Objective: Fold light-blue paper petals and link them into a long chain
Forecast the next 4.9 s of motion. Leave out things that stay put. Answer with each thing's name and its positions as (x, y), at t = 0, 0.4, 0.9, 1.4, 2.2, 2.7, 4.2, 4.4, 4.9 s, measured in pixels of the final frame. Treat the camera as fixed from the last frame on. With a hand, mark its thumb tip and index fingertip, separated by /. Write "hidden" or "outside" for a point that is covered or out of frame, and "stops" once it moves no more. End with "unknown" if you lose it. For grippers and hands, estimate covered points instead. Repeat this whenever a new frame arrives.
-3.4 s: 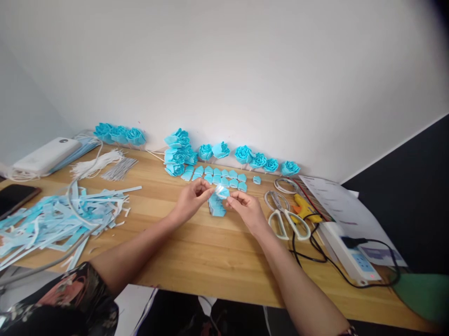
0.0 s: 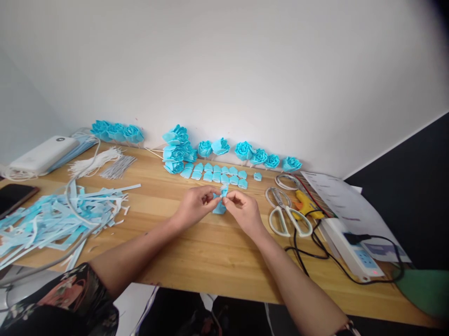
left hand: (219, 198)/(220, 195) (217, 197)/(219, 200) (185, 171)/(185, 176) (165, 189)/(166, 178) (222, 196)/(216, 199) (215, 189)/(214, 188) (219, 197)/(220, 197) (220, 195)/(219, 199) (215, 190)/(213, 199)
right hand: (225, 199)/(225, 205) (224, 201)/(225, 206) (229, 193)/(230, 198) (225, 197)/(224, 203) (224, 199)/(220, 199) (228, 195)/(225, 196) stops

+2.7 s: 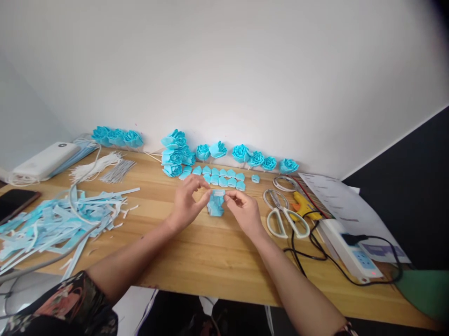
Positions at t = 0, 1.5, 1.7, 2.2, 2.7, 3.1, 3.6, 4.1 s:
small white paper strip: hidden hidden hidden hidden (208, 190) (204, 195) (170, 190) (175, 190)
left hand: (212, 192)/(211, 190) (216, 199)/(218, 199) (217, 197)/(216, 201) (213, 193)/(211, 201) (203, 186)/(201, 194) (201, 192)/(197, 203) (168, 189)/(169, 190) (171, 187)/(174, 191)

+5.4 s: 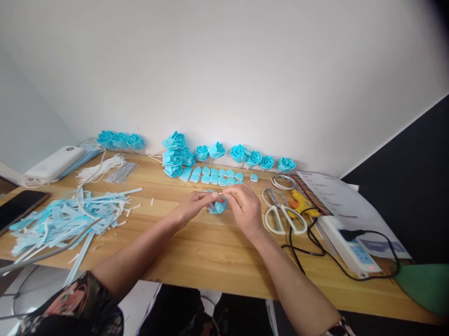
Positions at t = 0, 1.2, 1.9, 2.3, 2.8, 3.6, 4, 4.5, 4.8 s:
left hand: (218, 194)/(224, 202) (212, 194)/(210, 203) stops
right hand: (229, 192)/(225, 194) (222, 195)/(223, 187) (217, 197)/(216, 199) (217, 198)/(215, 199) (219, 196)/(219, 187) (221, 201)/(217, 187) (221, 199)/(217, 187) (219, 202)/(219, 206) (220, 201)/(217, 204)

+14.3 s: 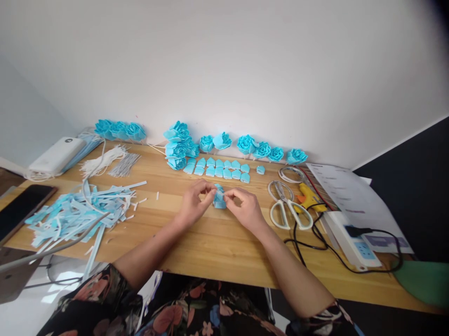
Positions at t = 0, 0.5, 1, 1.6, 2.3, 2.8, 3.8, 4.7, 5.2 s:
light-blue paper petal: (220, 194) (218, 197) (220, 197) (220, 195) (219, 195) (208, 186) (141, 193) (235, 209) (239, 195)
left hand: (215, 190)/(216, 192) (218, 194)/(214, 198) (217, 193)/(215, 197) (220, 194)/(218, 198) (220, 195)/(218, 199) (204, 180)/(202, 187) (126, 187)/(130, 195) (233, 198)/(228, 205) (231, 190)/(229, 196)
right hand: (226, 197)/(223, 200) (225, 198)/(221, 200) (227, 197)/(222, 196) (225, 197)/(223, 197) (226, 197)/(223, 198) (234, 189)/(230, 190) (147, 201)/(140, 197) (251, 205)/(246, 197) (248, 197)/(245, 198)

